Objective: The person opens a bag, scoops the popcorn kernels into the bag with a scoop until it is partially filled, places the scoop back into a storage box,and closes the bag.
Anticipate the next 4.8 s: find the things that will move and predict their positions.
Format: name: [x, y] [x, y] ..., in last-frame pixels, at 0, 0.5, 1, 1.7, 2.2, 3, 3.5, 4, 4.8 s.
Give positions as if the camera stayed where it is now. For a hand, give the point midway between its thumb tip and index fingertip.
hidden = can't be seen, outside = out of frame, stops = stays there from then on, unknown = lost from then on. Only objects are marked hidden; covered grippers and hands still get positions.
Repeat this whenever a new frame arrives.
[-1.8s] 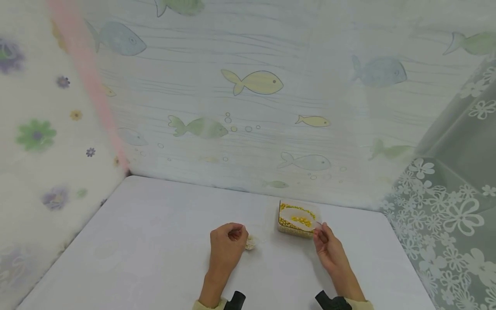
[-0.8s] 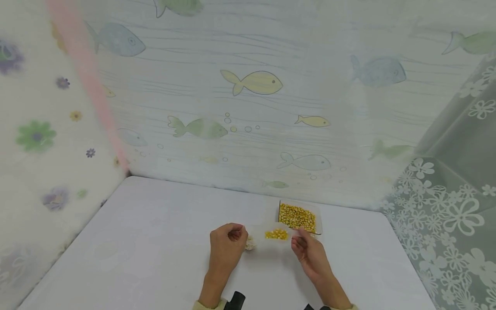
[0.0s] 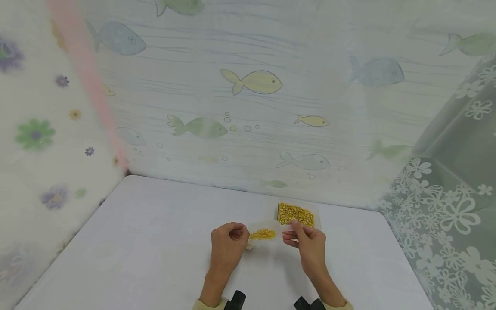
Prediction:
translucent plastic scoop: [266, 232] [264, 232] [265, 232] [292, 227] [306, 220] [307, 218] [304, 221] [306, 216] [299, 215]
right hand: [289, 222] [285, 221] [285, 224] [313, 222] [329, 217] [324, 215] [326, 221] [326, 221] [321, 220]

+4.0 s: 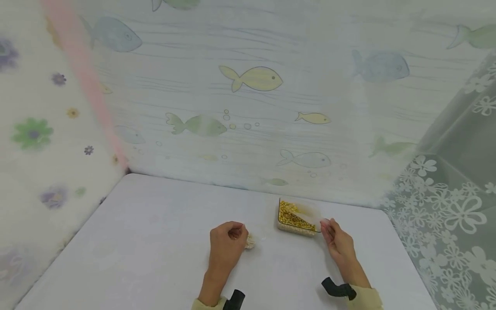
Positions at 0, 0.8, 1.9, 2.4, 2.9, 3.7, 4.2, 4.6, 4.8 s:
translucent plastic scoop: [307, 214] [300, 214] [269, 233] [267, 231] [267, 233] [296, 221] [309, 218] stops
right hand: [327, 220] [322, 219] [292, 227] [287, 221] [287, 223] [321, 218] [330, 214] [325, 215] [324, 217]

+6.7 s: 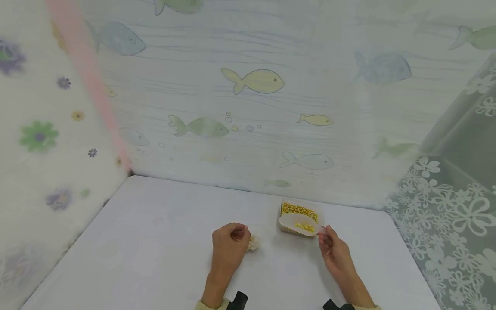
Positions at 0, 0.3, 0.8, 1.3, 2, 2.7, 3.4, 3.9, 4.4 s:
translucent plastic scoop: [300, 225] [296, 240] [280, 245] [273, 242] [267, 238] [268, 238] [303, 226] [318, 222] [313, 220]
small clear plastic bag: [253, 241] [257, 251] [257, 253] [257, 252] [254, 247] stops
left hand: [245, 230] [248, 240] [249, 241] [249, 239] [247, 234] stops
right hand: [323, 227] [318, 239] [303, 242] [294, 234] [287, 228] [286, 228] [329, 223] [337, 220] [327, 217]

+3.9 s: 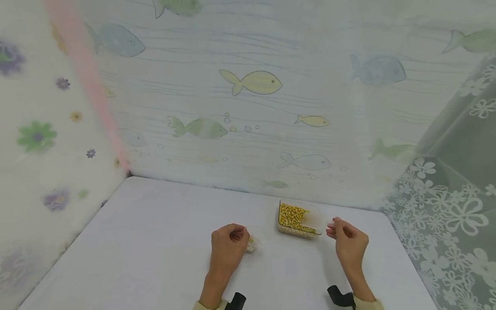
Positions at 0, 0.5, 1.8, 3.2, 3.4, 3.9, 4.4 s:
translucent plastic scoop: [313, 220] [309, 219] [309, 217] [305, 220] [300, 224] [283, 230] [271, 230]
right hand: [332, 218] [323, 216] [331, 222] [326, 226] [322, 228] [304, 230] [293, 227]

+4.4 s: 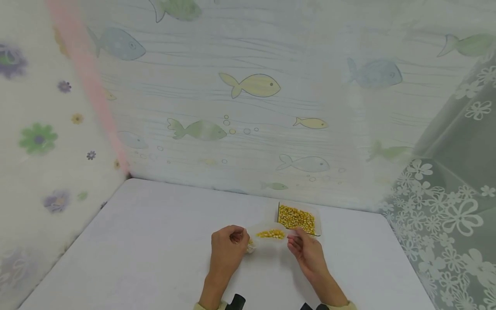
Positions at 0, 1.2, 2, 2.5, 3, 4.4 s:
translucent plastic scoop: [270, 232] [267, 236] [263, 235] [264, 236] [276, 234] [314, 221]
right hand: [292, 228] [288, 227] [281, 225] [282, 226] [298, 229] [333, 219]

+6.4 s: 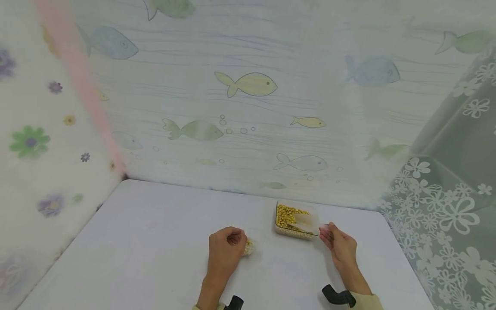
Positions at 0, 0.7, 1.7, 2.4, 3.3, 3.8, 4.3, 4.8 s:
translucent plastic scoop: [306, 221] [305, 217] [291, 229] [273, 234] [270, 235] [288, 230] [303, 224] [312, 220]
right hand: [326, 223] [328, 225] [312, 226] [293, 227] [291, 223] [312, 224] [329, 223] [335, 219]

